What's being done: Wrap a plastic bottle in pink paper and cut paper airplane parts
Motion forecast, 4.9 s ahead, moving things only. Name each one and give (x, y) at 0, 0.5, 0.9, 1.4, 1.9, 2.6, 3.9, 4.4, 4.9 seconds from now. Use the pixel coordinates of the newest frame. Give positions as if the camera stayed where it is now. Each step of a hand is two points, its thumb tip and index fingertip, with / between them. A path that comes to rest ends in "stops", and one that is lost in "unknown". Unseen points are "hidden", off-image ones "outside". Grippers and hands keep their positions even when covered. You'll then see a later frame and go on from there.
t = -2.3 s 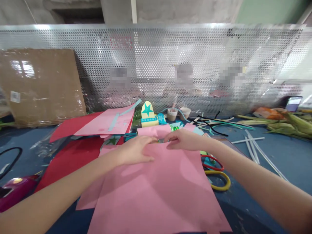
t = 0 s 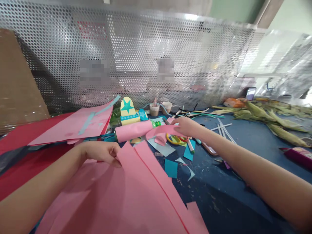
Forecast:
large pink paper sheet: (119, 195) (117, 185) (136, 185) (151, 185) (155, 191) (152, 199) (153, 182) (180, 156) (121, 196)
large pink paper sheet: (161, 179) (152, 188) (170, 180) (188, 171) (195, 173) (103, 180) (103, 180) (255, 210) (176, 178)
right hand: (169, 128)/(169, 126) (156, 144)/(156, 139) unknown

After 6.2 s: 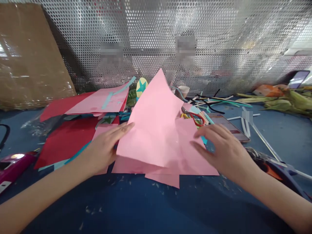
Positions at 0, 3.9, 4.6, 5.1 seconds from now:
large pink paper sheet: (154, 127) (165, 154) (165, 150) (166, 150)
left hand: (128, 143)/(135, 125) (140, 175)/(146, 171) unknown
right hand: (192, 145)/(192, 142) (197, 176)/(195, 171) (188, 174)/(188, 171) (187, 168)/(189, 169)

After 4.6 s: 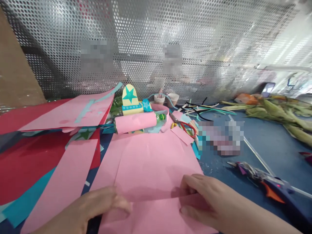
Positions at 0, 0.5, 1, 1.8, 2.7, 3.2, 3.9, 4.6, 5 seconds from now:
large pink paper sheet: (156, 179) (156, 179) (155, 193) stops
pink paper strip: hidden hidden hidden hidden (171, 130) (164, 144) (163, 128) (171, 141) (172, 142)
right hand: (185, 209)/(184, 202) (183, 200)/(185, 199) (164, 127)/(164, 123) (159, 128)/(157, 124) (171, 107)/(173, 108) (164, 140)/(173, 140) (171, 150)/(175, 155) (176, 142)/(182, 147) (178, 140)/(180, 138)

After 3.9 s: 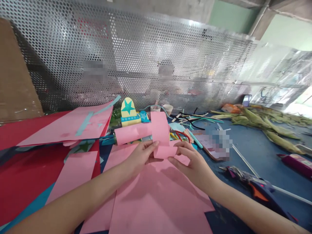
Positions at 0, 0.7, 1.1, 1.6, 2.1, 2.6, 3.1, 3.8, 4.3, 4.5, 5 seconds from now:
pink paper strip: (161, 138) (168, 150) (169, 151) (171, 155) (170, 155) (170, 190) (173, 206) (173, 195) stops
white marker with green end: (192, 150) (192, 150) (192, 150) (192, 150) (192, 150) (192, 150) (192, 144) (192, 138) (180, 157) (175, 152) (174, 164)
left hand: (164, 142)/(163, 147) (167, 147)/(172, 149) (172, 159)/(168, 148) (175, 160)/(168, 156) (171, 153)/(173, 154) (167, 154)/(159, 136) (175, 177)/(174, 181) (172, 218)/(174, 201) outside/(174, 199) outside/(174, 200) outside/(174, 200)
right hand: (169, 158)/(174, 162) (173, 150)/(179, 155) (175, 148)/(177, 147) (174, 150)/(181, 159) (180, 146)/(172, 153) (172, 159)/(171, 152) (188, 138)/(184, 137) (190, 145)/(190, 142) (174, 148)/(184, 161) (173, 146)/(170, 150) (162, 158)/(173, 164)

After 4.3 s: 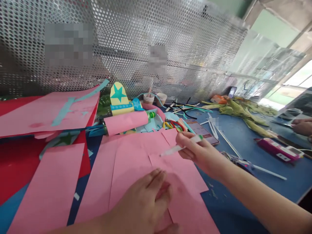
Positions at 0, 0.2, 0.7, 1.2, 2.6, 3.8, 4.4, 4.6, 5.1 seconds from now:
white marker with green end: (181, 146) (173, 141) (173, 153) (171, 156) (177, 151) (172, 157) (173, 157) (181, 150) (183, 148)
left hand: (179, 232)/(172, 186) (178, 231)/(173, 187) (178, 229)/(172, 187) (178, 228)/(172, 187) (177, 223)/(173, 186) (179, 223)/(172, 186) stops
right hand: (175, 136)/(185, 149) (171, 135)/(167, 139) (160, 148)/(171, 153) (158, 152)/(169, 156) (165, 148)/(175, 152) (160, 154)/(170, 157) (160, 156)/(170, 159) (169, 146)/(177, 151) (172, 146)/(181, 150)

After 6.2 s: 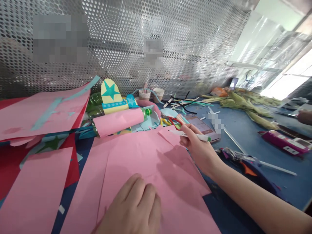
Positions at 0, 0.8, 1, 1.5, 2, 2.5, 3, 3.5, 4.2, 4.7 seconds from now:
pink paper strip: (151, 182) (159, 189) (163, 191) stops
white marker with green end: (190, 135) (179, 148) (169, 162) (166, 165) (166, 164) (173, 158) (177, 157) (180, 157) (167, 168) (178, 156)
left hand: (148, 201)/(155, 194) (163, 223)/(170, 200) (164, 215)/(171, 201) (165, 230)/(173, 205) (165, 227)/(174, 204) (166, 217)/(166, 194) (166, 229)/(173, 204) (169, 218)/(172, 204) outside/(172, 201) outside/(173, 205)
right hand: (180, 127)/(184, 134) (170, 141)/(174, 148) (159, 157)/(170, 162) (154, 162)/(167, 166) (157, 160)/(166, 166) (165, 155)/(175, 160) (169, 154)/(179, 158) (171, 152)/(180, 157) (155, 164)/(168, 168) (168, 151)/(178, 158)

